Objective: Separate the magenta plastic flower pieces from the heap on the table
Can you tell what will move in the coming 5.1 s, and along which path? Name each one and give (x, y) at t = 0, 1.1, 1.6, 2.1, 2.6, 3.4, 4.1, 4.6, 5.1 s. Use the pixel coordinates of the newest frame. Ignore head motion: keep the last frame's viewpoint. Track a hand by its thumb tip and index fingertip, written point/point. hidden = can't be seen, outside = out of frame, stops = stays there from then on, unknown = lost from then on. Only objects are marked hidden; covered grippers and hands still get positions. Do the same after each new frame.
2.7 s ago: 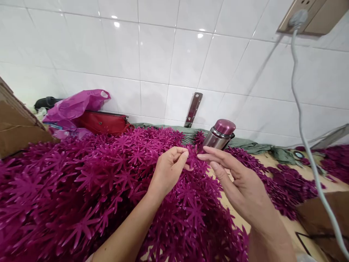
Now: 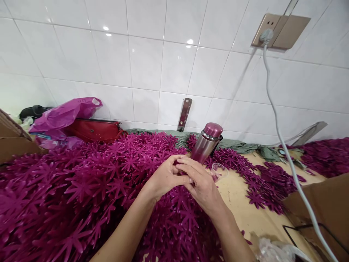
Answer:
magenta plastic flower piece: hidden (193, 170) (196, 173) (197, 172) (198, 173) (185, 163) (187, 165) stops
magenta plastic flower piece: hidden hidden hidden hidden hidden (210, 174) (203, 182) (203, 179) (199, 182)
left hand: (193, 180)/(190, 159) (198, 185)/(193, 160) (197, 180)/(193, 163) (197, 178)/(197, 164) (199, 181)/(200, 174) (187, 171)/(185, 156) (188, 169)/(188, 157) (192, 171)/(189, 156) (193, 176)/(188, 156)
right hand: (181, 175)/(174, 165) (189, 184)/(192, 184) (188, 186)/(199, 170) (199, 180)/(202, 175) (203, 180)/(201, 181) (210, 174)/(210, 174) (199, 190)/(201, 169) (198, 180)/(201, 167) (193, 183)/(200, 164)

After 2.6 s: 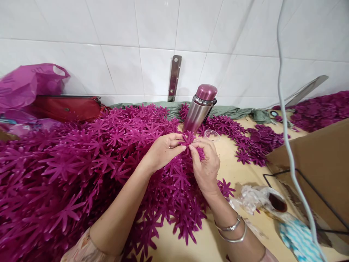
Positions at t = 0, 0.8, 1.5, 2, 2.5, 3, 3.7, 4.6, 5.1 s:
magenta plastic flower piece: (188, 140) (174, 131) (177, 134) (176, 133) (178, 135) (185, 138) (187, 138) (184, 133) (192, 138)
magenta plastic flower piece: hidden (201, 140) (194, 148) (194, 146) (189, 148) (189, 142) (188, 140) (184, 133) (193, 140)
left hand: (189, 147)/(191, 141) (176, 140)/(174, 125) (178, 137)/(178, 126) (182, 139)/(179, 124) (183, 144)/(178, 125) (183, 141)/(179, 121) (187, 147)/(185, 128) (178, 133)/(182, 122) (194, 147)/(195, 142)
right hand: (193, 146)/(191, 147) (201, 139)/(201, 140) (189, 156)/(191, 136) (189, 146)/(192, 134) (183, 150)/(190, 130) (185, 147)/(186, 145) (181, 152)/(190, 157) (195, 146)/(196, 144) (198, 145)/(197, 145)

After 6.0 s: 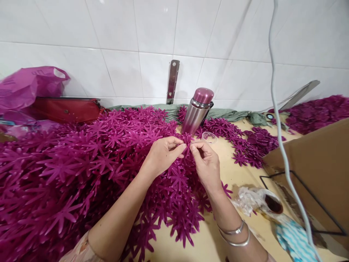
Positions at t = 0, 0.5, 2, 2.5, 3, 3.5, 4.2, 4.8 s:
magenta plastic flower piece: (187, 140) (186, 141) (184, 138) (171, 131) (167, 129) (185, 139) stops
magenta plastic flower piece: (188, 142) (188, 142) (187, 140) (187, 141) (207, 149) (196, 152) (188, 145) (188, 149)
left hand: (186, 147)/(185, 148) (186, 146)/(180, 150) (186, 147)/(181, 128) (178, 137)/(173, 123) (169, 135)/(167, 119) (186, 146)/(184, 126) (183, 144)/(179, 123) (185, 144)/(179, 123)
right hand: (191, 146)/(189, 149) (192, 145)/(190, 148) (185, 148)/(193, 145) (195, 144)/(200, 143) (207, 139)/(197, 140) (200, 140)/(197, 143) (198, 141)/(196, 137) (191, 144)/(191, 144)

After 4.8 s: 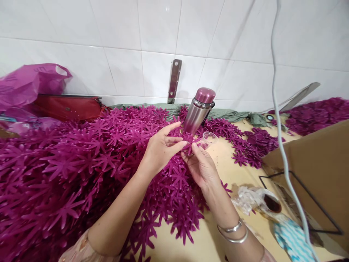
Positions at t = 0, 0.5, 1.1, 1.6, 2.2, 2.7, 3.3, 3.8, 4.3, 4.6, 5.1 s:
magenta plastic flower piece: (186, 139) (174, 133) (168, 128) (185, 141) (190, 141) (175, 155) (148, 154) (160, 121) (157, 117) (149, 112) (164, 126)
magenta plastic flower piece: (189, 148) (188, 146) (185, 138) (186, 142) (192, 142) (196, 152) (186, 157) (178, 134) (178, 130) (190, 124) (181, 127)
left hand: (187, 143)/(181, 122) (180, 141)/(178, 121) (171, 135)/(169, 117) (182, 141)/(183, 125) (191, 148)/(190, 144) (173, 159)/(168, 155) (146, 157)/(139, 153) (167, 133)/(159, 114) (162, 124)/(155, 108) (155, 123)/(147, 107) (159, 125)/(161, 117)
right hand: (193, 143)/(193, 143) (194, 143)/(193, 141) (188, 145)/(185, 144) (194, 146)/(199, 138) (192, 149)/(193, 149) (198, 154)/(201, 157) (182, 163)/(184, 157) (168, 139)/(176, 137) (176, 127)/(179, 131) (191, 121)/(190, 120) (181, 126)/(184, 126)

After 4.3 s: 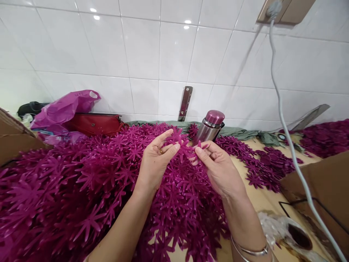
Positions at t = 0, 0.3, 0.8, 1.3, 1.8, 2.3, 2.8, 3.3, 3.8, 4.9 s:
magenta plastic flower piece: (177, 138) (170, 133) (182, 146) (182, 145) (183, 145) (187, 147) (187, 148) (182, 148) (165, 141) (186, 146)
magenta plastic flower piece: (195, 150) (205, 144) (197, 147) (196, 152) (193, 152) (190, 150) (189, 150) (202, 146) (196, 148) (187, 147)
left hand: (182, 145)/(173, 129) (175, 143)/(166, 128) (178, 144)/(179, 137) (178, 143)/(174, 141) (181, 144)/(176, 143) (191, 149)/(187, 148) (188, 148)/(183, 148) (180, 142)/(175, 145) (163, 138)/(159, 140) (190, 150)/(184, 145)
right hand: (194, 147)/(196, 151) (206, 142)/(205, 141) (198, 146)/(199, 146) (198, 155)/(197, 148) (191, 155)/(196, 155) (193, 151)/(192, 152) (191, 151)/(193, 148) (206, 143)/(210, 146) (199, 143)/(197, 143) (191, 151)/(192, 148)

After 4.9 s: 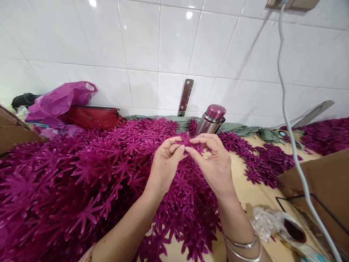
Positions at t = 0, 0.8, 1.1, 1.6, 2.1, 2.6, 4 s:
magenta plastic flower piece: (185, 140) (189, 147) (190, 146) (171, 136) (172, 135) (183, 142) (179, 140)
magenta plastic flower piece: (187, 142) (191, 148) (193, 146) (195, 142) (193, 145) (186, 143) (200, 143)
left hand: (189, 144)/(183, 139) (192, 147)/(189, 147) (191, 145)/(186, 145) (168, 134)/(165, 137) (173, 138)/(168, 136) (186, 143)/(181, 144) (178, 137)/(173, 141)
right hand: (190, 145)/(191, 142) (194, 145)/(194, 149) (198, 142)/(200, 145) (205, 134)/(197, 140) (191, 145)/(192, 148) (191, 147)/(191, 145) (201, 140)/(204, 143)

